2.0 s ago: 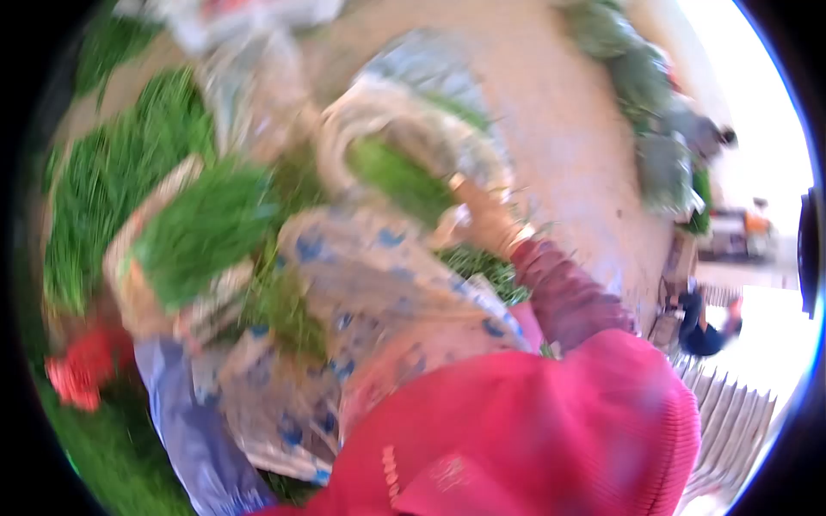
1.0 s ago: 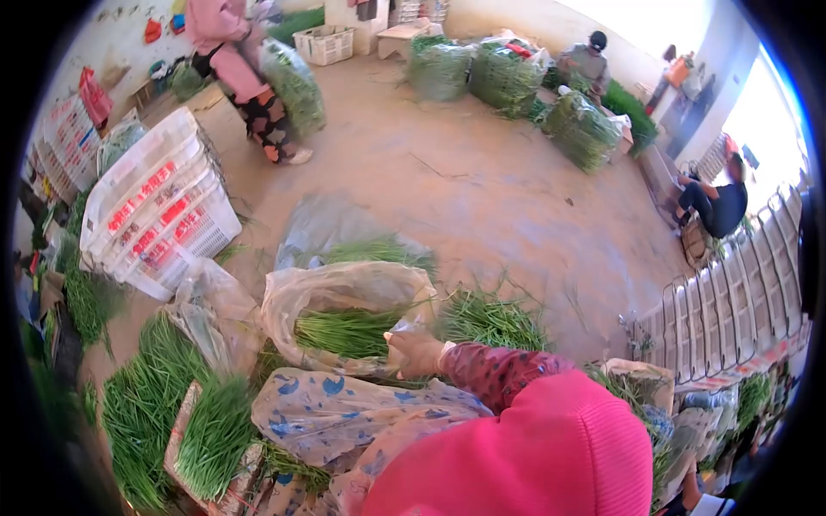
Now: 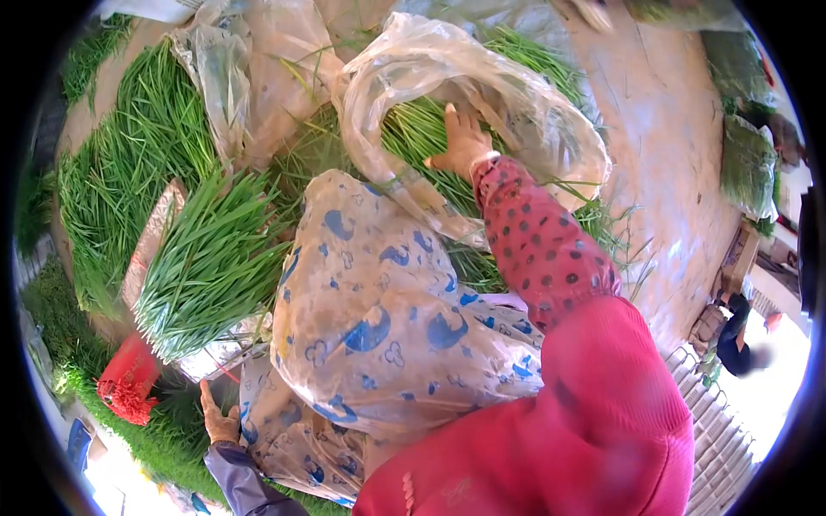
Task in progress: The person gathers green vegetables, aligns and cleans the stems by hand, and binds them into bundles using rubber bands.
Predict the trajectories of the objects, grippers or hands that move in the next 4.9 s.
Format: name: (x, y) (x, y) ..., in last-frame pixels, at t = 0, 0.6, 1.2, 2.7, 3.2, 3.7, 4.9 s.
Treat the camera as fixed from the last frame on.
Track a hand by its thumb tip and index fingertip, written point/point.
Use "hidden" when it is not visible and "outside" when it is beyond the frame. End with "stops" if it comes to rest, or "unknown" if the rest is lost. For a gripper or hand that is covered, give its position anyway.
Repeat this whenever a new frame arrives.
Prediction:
bunch of green chives: hidden (412, 139) (470, 137) (494, 148) (480, 157) (488, 156) (695, 255)
left hand: (235, 413)/(201, 380) (236, 403)/(211, 364) (214, 341)/(179, 293) (418, 126)/(419, 61) (476, 195)/(462, 139) (408, 149)/(406, 104) (258, 515)/(218, 467)
right hand: (431, 163)/(451, 108) (402, 130)/(410, 104) (470, 136)/(487, 102) (492, 133)/(494, 120) (472, 159)/(479, 135) (482, 135)/(486, 126) unknown

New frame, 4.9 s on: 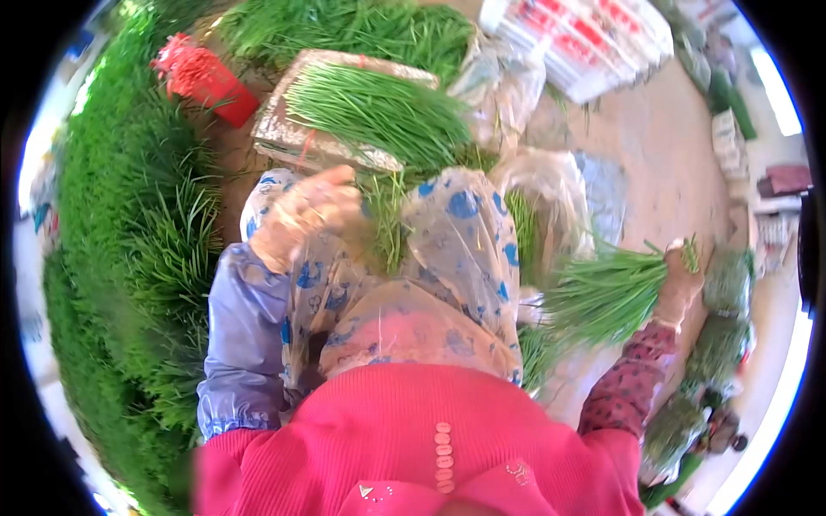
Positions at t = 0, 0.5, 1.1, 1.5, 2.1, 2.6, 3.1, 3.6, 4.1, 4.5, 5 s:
bunch of green chives: (609, 290) (411, 150) (296, 228) (265, 204) (285, 79) (303, 80) (349, 95) (236, 105) (312, 278) (278, 222) (312, 261)
left hand: (329, 217)/(336, 181) (363, 287)/(470, 247) (244, 206)/(299, 166) (259, 215)/(306, 178) (323, 155)/(315, 95) (329, 108)/(327, 69) (316, 139)/(264, 78) (276, 233)/(373, 207) (329, 235)/(367, 233) (288, 264)/(324, 250) (292, 334)/(292, 337)
right hand: (673, 252)/(680, 247) (474, 167)/(501, 142) (303, 336)/(304, 323) (430, 356)/(375, 236) (275, 114)/(281, 86) (313, 115)/(314, 80) (315, 47)/(313, 36) (260, 138)/(260, 111) (295, 318)/(277, 316) (337, 281)/(331, 262) (432, 154)/(398, 145)

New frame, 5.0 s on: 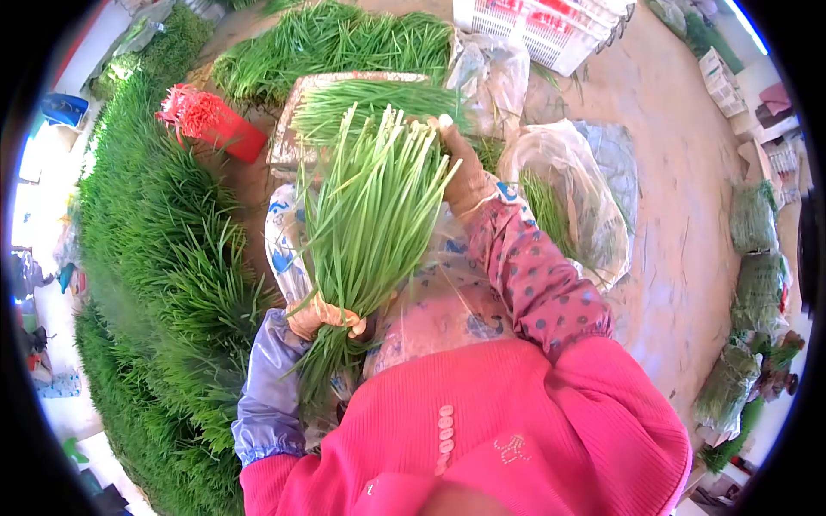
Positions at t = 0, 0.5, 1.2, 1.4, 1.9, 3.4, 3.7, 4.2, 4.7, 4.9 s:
bunch of green chives: (361, 239) (358, 272) (347, 281) (353, 281) (339, 236) (313, 254) (320, 256) (332, 253) (333, 248) (323, 250)
handful of stray chive leaves: hidden (504, 141) (436, 207) (480, 138) hidden hidden hidden (482, 130) (394, 138) (437, 115)
left hand: (353, 311)/(354, 318) (355, 351)/(352, 358) (348, 351)/(348, 348) (351, 350)/(349, 343) (307, 311)/(299, 251) (279, 293)/(303, 253) (285, 299)/(299, 255) (285, 297)/(288, 261) (290, 295)/(273, 259) (289, 309)/(276, 274)
right hand: (447, 119)/(416, 120) (519, 111)/(516, 116) (401, 169)/(403, 178) (474, 110)/(461, 118) (395, 187)/(405, 165) (350, 244)/(340, 206) (355, 188)/(354, 175) (479, 88)/(477, 101) (387, 153)/(387, 148) (416, 129)/(409, 124)

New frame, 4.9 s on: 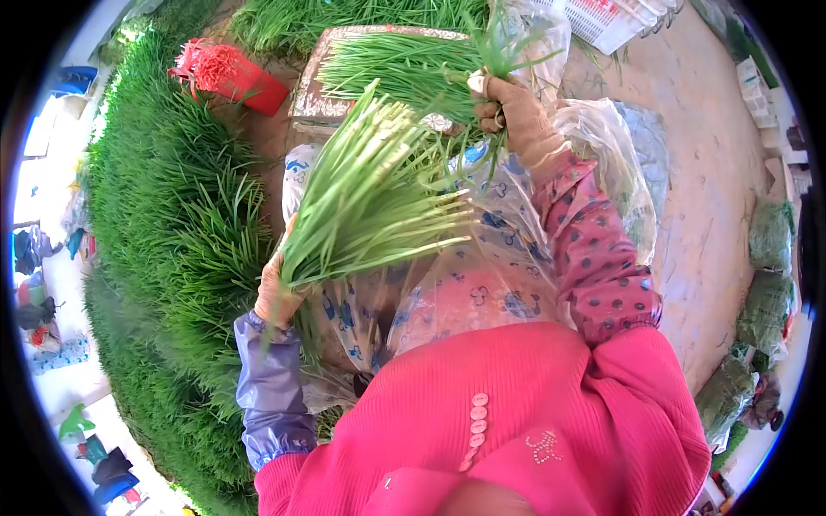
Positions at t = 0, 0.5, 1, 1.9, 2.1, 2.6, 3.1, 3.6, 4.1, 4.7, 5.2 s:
bunch of green chives: (355, 206) (353, 199) (349, 195) (350, 194) (349, 190) (349, 197) (362, 200) (356, 196) (340, 194) (288, 160) (316, 168)
handful of stray chive leaves: (497, 71) (435, 81) (456, 84) (452, 150) (493, 150) (438, 108) (519, 115) (685, 199) hidden hidden hidden
left hand: (315, 270)/(300, 232) (329, 285)/(333, 260) (329, 285)/(332, 254) (330, 281)/(329, 254) (328, 278)/(325, 255) (329, 280)/(335, 250) (335, 283)/(342, 258) (336, 286)/(344, 249) (316, 260)/(322, 237) (303, 251)/(303, 229) (318, 262)/(319, 259)
right hand: (473, 82)/(463, 77) (415, 116)/(418, 105) (430, 115)/(422, 123) (429, 201)/(434, 204) (481, 178)/(468, 181) (429, 140)/(428, 128) (514, 99)/(497, 108) (687, 193)/(678, 196) (617, 258)/(621, 257) (400, 126)/(390, 129) (429, 115)/(430, 114)

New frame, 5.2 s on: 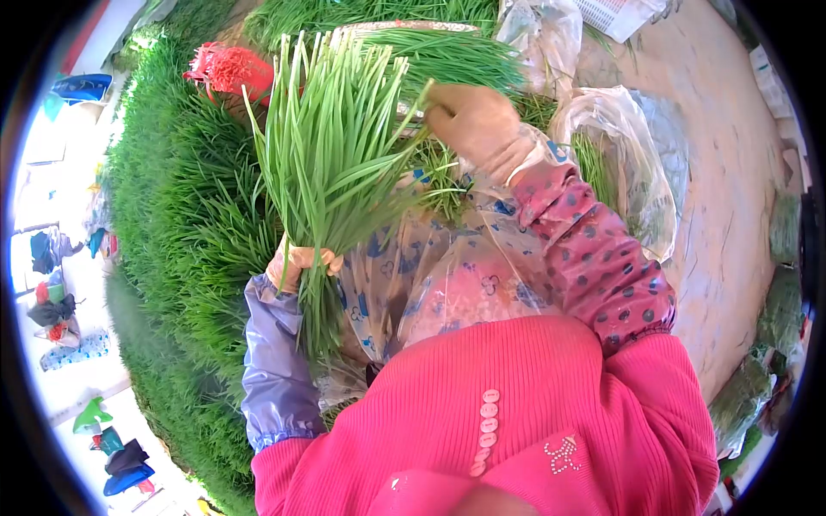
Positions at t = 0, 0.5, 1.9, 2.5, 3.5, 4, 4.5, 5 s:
bunch of green chives: (325, 161) (339, 162) (298, 134) (426, 204) (456, 230) (437, 232) (433, 228) (444, 231)
left hand: (328, 251)/(331, 249) (339, 246)/(346, 235) (292, 212)/(295, 190) (375, 266)/(379, 208) (421, 233)/(434, 209) (410, 242)/(424, 225) (413, 249)/(428, 225) (424, 253)/(437, 234)
right hand: (433, 105)/(435, 104) (412, 97)/(403, 85) (416, 209)/(411, 224) (424, 108)/(398, 121) (490, 111)/(475, 116) (520, 182)/(506, 163) (457, 143)/(451, 99) (467, 146)/(435, 127)

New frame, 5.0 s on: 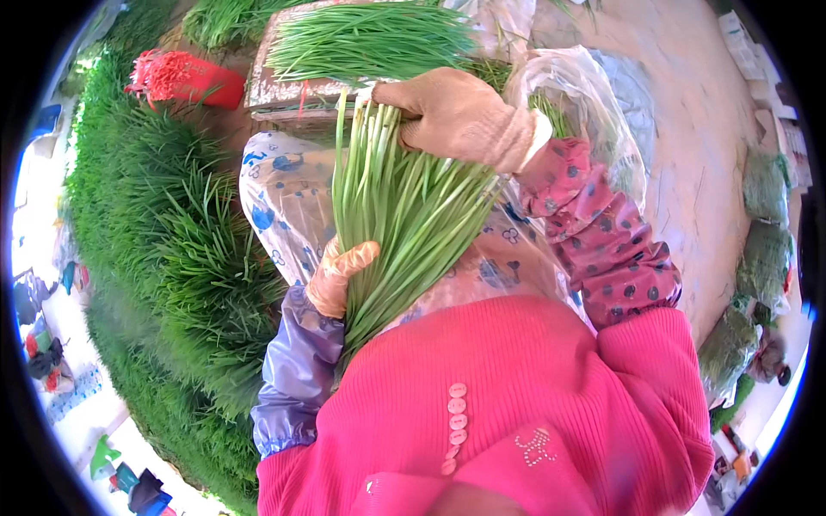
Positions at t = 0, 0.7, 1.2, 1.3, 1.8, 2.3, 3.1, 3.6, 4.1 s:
bunch of green chives: (394, 219) (399, 211) (378, 224) (376, 223) (366, 224) (393, 219) outside (324, 148) (352, 219)
left hand: (373, 247)/(388, 221) (368, 254)/(389, 223) (344, 259)/(361, 224) (344, 260)/(355, 215) (323, 265)/(345, 222) (377, 261)/(356, 189) (339, 246)/(317, 184) (212, 181)/(272, 8) (308, 165)/(386, 85)
right hand: (407, 126)/(369, 109) (701, 39)/(699, 29) (511, 199)/(498, 138) (452, 192)/(439, 134) (457, 168)/(402, 133) (391, 165)/(374, 103) unknown

